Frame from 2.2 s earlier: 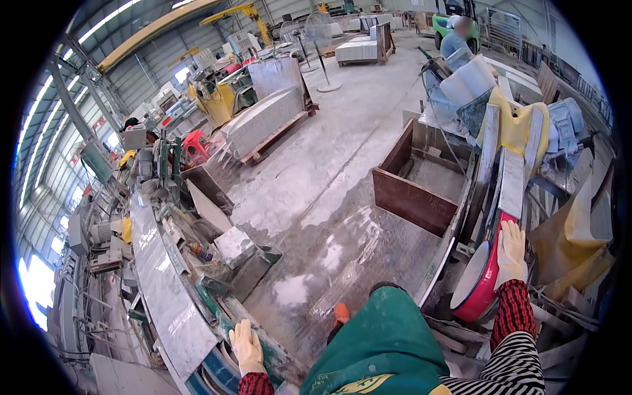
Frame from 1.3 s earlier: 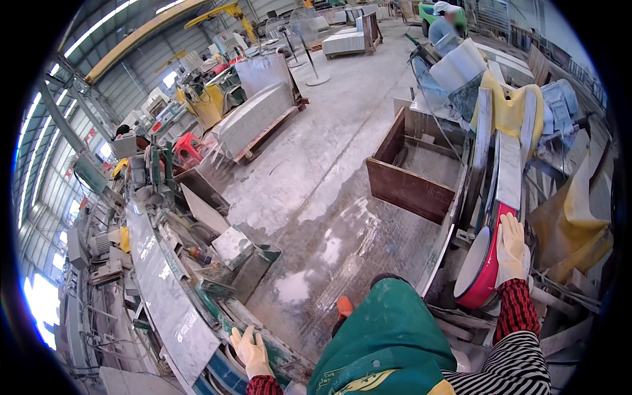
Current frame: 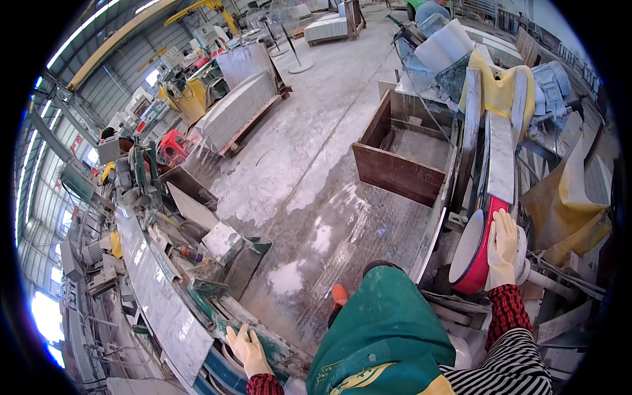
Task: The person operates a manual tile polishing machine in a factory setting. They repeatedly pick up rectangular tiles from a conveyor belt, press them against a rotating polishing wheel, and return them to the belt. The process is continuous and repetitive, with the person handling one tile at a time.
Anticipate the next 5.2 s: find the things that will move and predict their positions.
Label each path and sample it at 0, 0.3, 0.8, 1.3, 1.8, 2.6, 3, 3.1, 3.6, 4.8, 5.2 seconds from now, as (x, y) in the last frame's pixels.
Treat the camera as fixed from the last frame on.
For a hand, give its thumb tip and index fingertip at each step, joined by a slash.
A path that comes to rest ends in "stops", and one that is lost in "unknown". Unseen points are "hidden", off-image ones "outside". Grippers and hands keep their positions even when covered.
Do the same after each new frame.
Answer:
rectangular grey-white marble tile: (501, 166) (501, 166) (501, 166) (501, 166) (501, 166) (485, 190) (473, 216) (473, 219) (209, 302) (208, 361) (204, 360)
left hand: (244, 331)/(230, 328) (243, 330)/(231, 326) (244, 330)/(233, 325) (244, 329)/(235, 324) (245, 329)/(234, 325) (246, 329)/(230, 330) (245, 328)/(231, 329) (243, 328)/(231, 327) (271, 299)/(271, 283) (210, 366)/(209, 363) (205, 366)/(212, 364)
right hand: (496, 224)/(498, 214) (496, 228)/(498, 217) (494, 233)/(497, 222) (493, 239)/(496, 227) (488, 240)/(496, 225) (487, 209)/(499, 188) (488, 224)/(505, 197) (490, 217)/(502, 193) (346, 274)/(317, 243) (455, 192)/(457, 184) (456, 203)/(456, 194)

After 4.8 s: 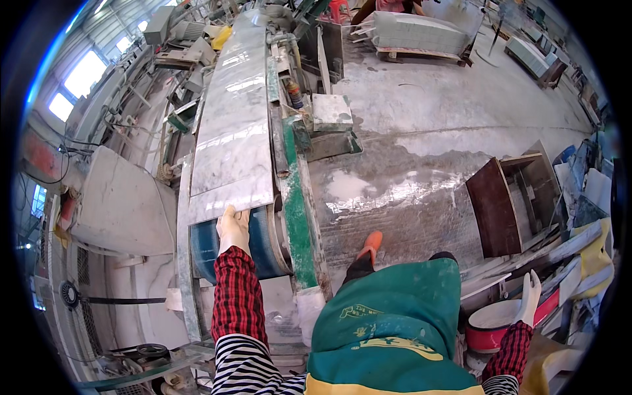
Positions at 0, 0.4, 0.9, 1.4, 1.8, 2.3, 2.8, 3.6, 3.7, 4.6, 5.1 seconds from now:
left hand: (229, 207)/(229, 202) (229, 204)/(235, 207) (229, 214)/(229, 217) (323, 205)/(324, 186) (317, 208)/(314, 186) (321, 212)/(317, 197) (316, 206)/(308, 198) (320, 208)/(314, 199) stops
right hand: (528, 273)/(531, 269) (520, 279)/(524, 274) (525, 288)/(531, 281) (539, 296)/(544, 297) (534, 296)/(539, 299) (528, 300)/(535, 301) (526, 303)/(534, 303) (521, 307)/(530, 306) (521, 307)/(530, 306) (515, 312)/(525, 310) (511, 314)/(523, 311)

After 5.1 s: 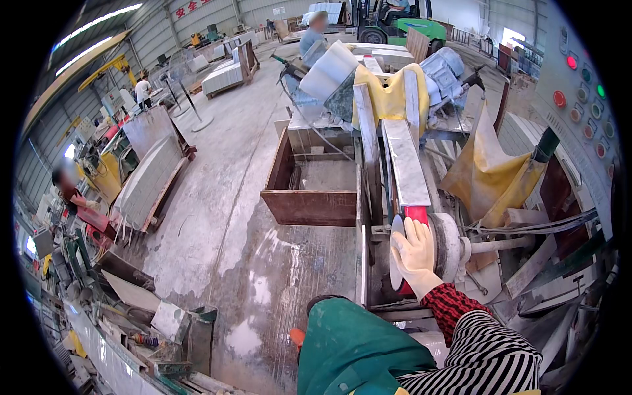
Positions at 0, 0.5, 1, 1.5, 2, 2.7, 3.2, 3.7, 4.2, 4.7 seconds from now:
rectangular grey-white marble tile: (410, 173) (410, 173) (410, 173) (410, 173) (410, 189) (271, 247) outside outside outside outside
left hand: (230, 393)/(224, 392) (230, 394)/(223, 392) (230, 394)/(223, 391) (230, 394)/(222, 391) (227, 392)/(221, 392) (219, 368)/(218, 354) outside outside outside outside
right hand: (397, 249)/(399, 235) (398, 255)/(398, 242) (398, 261)/(398, 247) (400, 239)/(409, 218) (403, 222)/(413, 198) (321, 275)/(315, 237) outside (332, 231)/(325, 222) (360, 234)/(355, 228) (348, 239)/(343, 232)

